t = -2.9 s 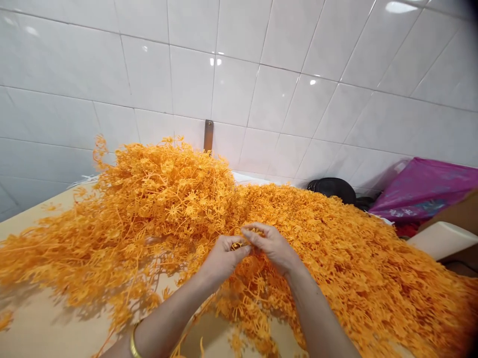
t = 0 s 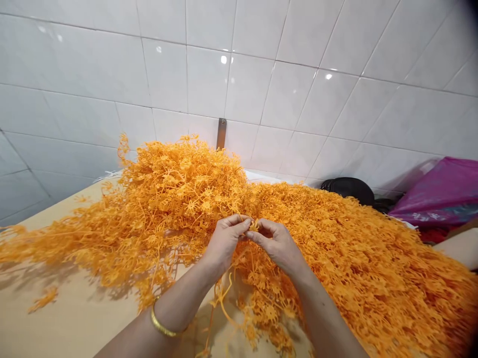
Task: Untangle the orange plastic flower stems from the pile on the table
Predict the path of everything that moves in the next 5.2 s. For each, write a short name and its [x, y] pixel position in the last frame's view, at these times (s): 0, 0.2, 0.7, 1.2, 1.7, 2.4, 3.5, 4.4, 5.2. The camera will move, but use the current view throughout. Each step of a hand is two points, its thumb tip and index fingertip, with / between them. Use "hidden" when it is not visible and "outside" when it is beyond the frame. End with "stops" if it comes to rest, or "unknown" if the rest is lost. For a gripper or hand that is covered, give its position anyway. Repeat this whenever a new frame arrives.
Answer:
orange plastic flower stem: [235, 266] [239, 267] [237, 276] [239, 268] [233, 266] [224, 256] [249, 266] [258, 273] [258, 276]
left hand: [254, 221]/[253, 223] [253, 222]/[252, 228] [256, 231]/[256, 238] [267, 224]/[267, 230] [261, 214]/[264, 216] [245, 199]/[249, 194] [257, 215]/[247, 229] [270, 232]/[263, 233] [273, 241]/[270, 239]
right hand: [249, 232]/[256, 241] [257, 224]/[257, 232] [253, 227]/[258, 236] [270, 211]/[269, 222] [296, 211]/[297, 208] [248, 263]/[252, 267] [286, 213]/[280, 216] [267, 224]/[265, 227] [291, 203]/[291, 212]

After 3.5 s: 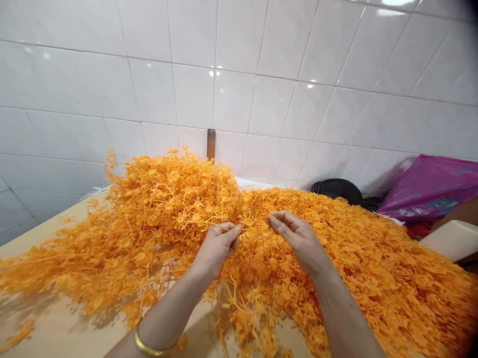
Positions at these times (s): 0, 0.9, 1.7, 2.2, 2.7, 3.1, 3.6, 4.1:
orange plastic flower stem: [239, 278] [248, 285] [248, 289] [238, 282] [235, 288] [224, 272] [234, 274] [237, 275]
left hand: [245, 224]/[236, 239] [258, 241]/[253, 243] [259, 250]/[257, 249] [243, 232]/[238, 233] [251, 235]/[242, 240] [226, 216]/[221, 220] [235, 224]/[236, 224] [232, 219]/[237, 225]
right hand: [272, 221]/[268, 223] [255, 233]/[254, 236] [277, 210]/[279, 219] [281, 218]/[277, 220] [265, 216]/[270, 228] [306, 206]/[308, 208] [252, 237]/[244, 229] [252, 242]/[246, 241]

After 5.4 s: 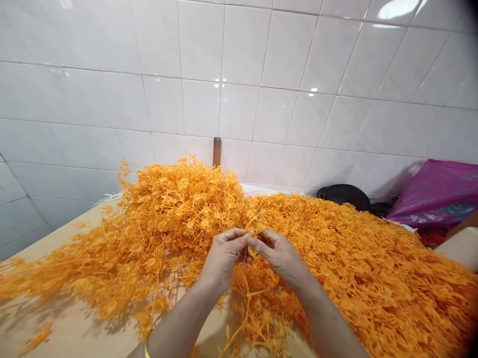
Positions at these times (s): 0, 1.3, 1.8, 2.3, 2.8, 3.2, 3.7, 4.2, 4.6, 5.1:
orange plastic flower stem: [246, 280] [242, 277] [242, 274] [249, 280] [252, 279] [255, 280] [251, 279] [256, 283] [261, 285] [263, 285]
left hand: [253, 237]/[251, 239] [248, 236]/[243, 239] [247, 236]/[241, 234] [249, 233]/[248, 239] [257, 242]/[261, 254] [259, 245]/[260, 252] [255, 242]/[252, 244] [267, 248]/[263, 253] [262, 250]/[263, 256] [267, 253]/[267, 264]
right hand: [251, 237]/[250, 244] [248, 239]/[250, 248] [300, 215]/[300, 224] [259, 241]/[264, 247] [266, 229]/[269, 240] [264, 230]/[264, 238] [254, 233]/[255, 244] [263, 226]/[266, 239] [300, 214]/[300, 218] [270, 227]/[274, 240]

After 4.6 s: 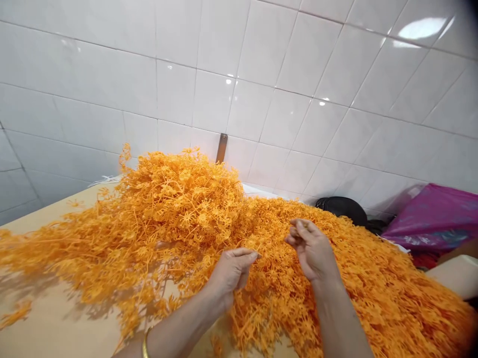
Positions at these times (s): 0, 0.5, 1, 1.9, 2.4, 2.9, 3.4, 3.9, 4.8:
orange plastic flower stem: [254, 286] [256, 287] [258, 288] [236, 281] [240, 273] [201, 280] [209, 279] [249, 258] [281, 269]
left hand: [259, 251]/[259, 257] [264, 255]/[262, 266] [265, 262]/[266, 278] [233, 232]/[236, 231] [237, 225]/[242, 225] [207, 203]/[211, 203] [217, 200]/[226, 204] [241, 217]/[241, 214] [280, 228]/[279, 238]
right hand: [302, 220]/[300, 224] [269, 229]/[271, 243] [263, 238]/[269, 255] [251, 255]/[251, 253] [257, 237]/[259, 251] [313, 220]/[315, 212] [222, 284]/[233, 295] [311, 220]/[321, 241] [329, 236]/[316, 216]

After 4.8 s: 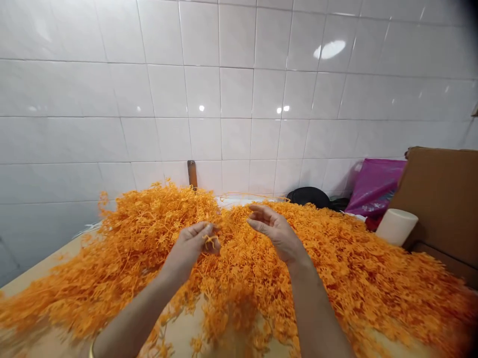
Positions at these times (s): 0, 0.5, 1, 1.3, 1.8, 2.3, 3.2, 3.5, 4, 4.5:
orange plastic flower stem: [220, 254] [402, 218] hidden hidden hidden hidden hidden hidden hidden hidden
orange plastic flower stem: hidden hidden hidden hidden [225, 237] [278, 213] [238, 223] [217, 229] [215, 240] [226, 246]
left hand: [215, 225]/[220, 233] [390, 216]/[396, 226] [262, 317]/[264, 338] [201, 272]/[201, 273] [195, 261]/[192, 265] [195, 258]/[192, 264] [220, 247]/[217, 227] [220, 227]/[220, 225] [223, 237]/[219, 244] [218, 234]/[217, 239]
right hand: [251, 221]/[249, 210] [248, 226]/[242, 228] [231, 236]/[230, 241] [217, 257]/[208, 253] [231, 240]/[226, 233] [280, 216]/[281, 211] [250, 222]/[252, 220] [228, 236]/[226, 231] [227, 226]/[228, 226] [243, 217]/[250, 226]

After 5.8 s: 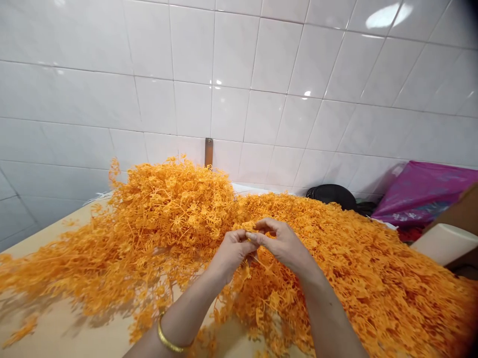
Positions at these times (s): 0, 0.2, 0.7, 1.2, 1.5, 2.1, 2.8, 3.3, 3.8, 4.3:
orange plastic flower stem: [252, 261] [256, 258] [255, 261] [250, 257] [250, 251] [241, 258] [255, 263] [254, 271] [259, 276] [255, 272]
left hand: [265, 243]/[259, 245] [264, 240]/[260, 244] [260, 240]/[262, 242] [257, 243]/[250, 247] [261, 231]/[266, 234] [246, 227]/[242, 229] [249, 223]/[243, 229] [258, 233]/[250, 246] [265, 242]/[249, 254] [261, 232]/[257, 246]
right hand: [254, 232]/[255, 231] [262, 223]/[266, 230] [252, 233]/[260, 245] [257, 230]/[264, 237] [261, 229]/[264, 233] [248, 244]/[244, 247] [264, 226]/[267, 236] [260, 229]/[254, 220] [255, 228]/[262, 238] [256, 216]/[259, 229]

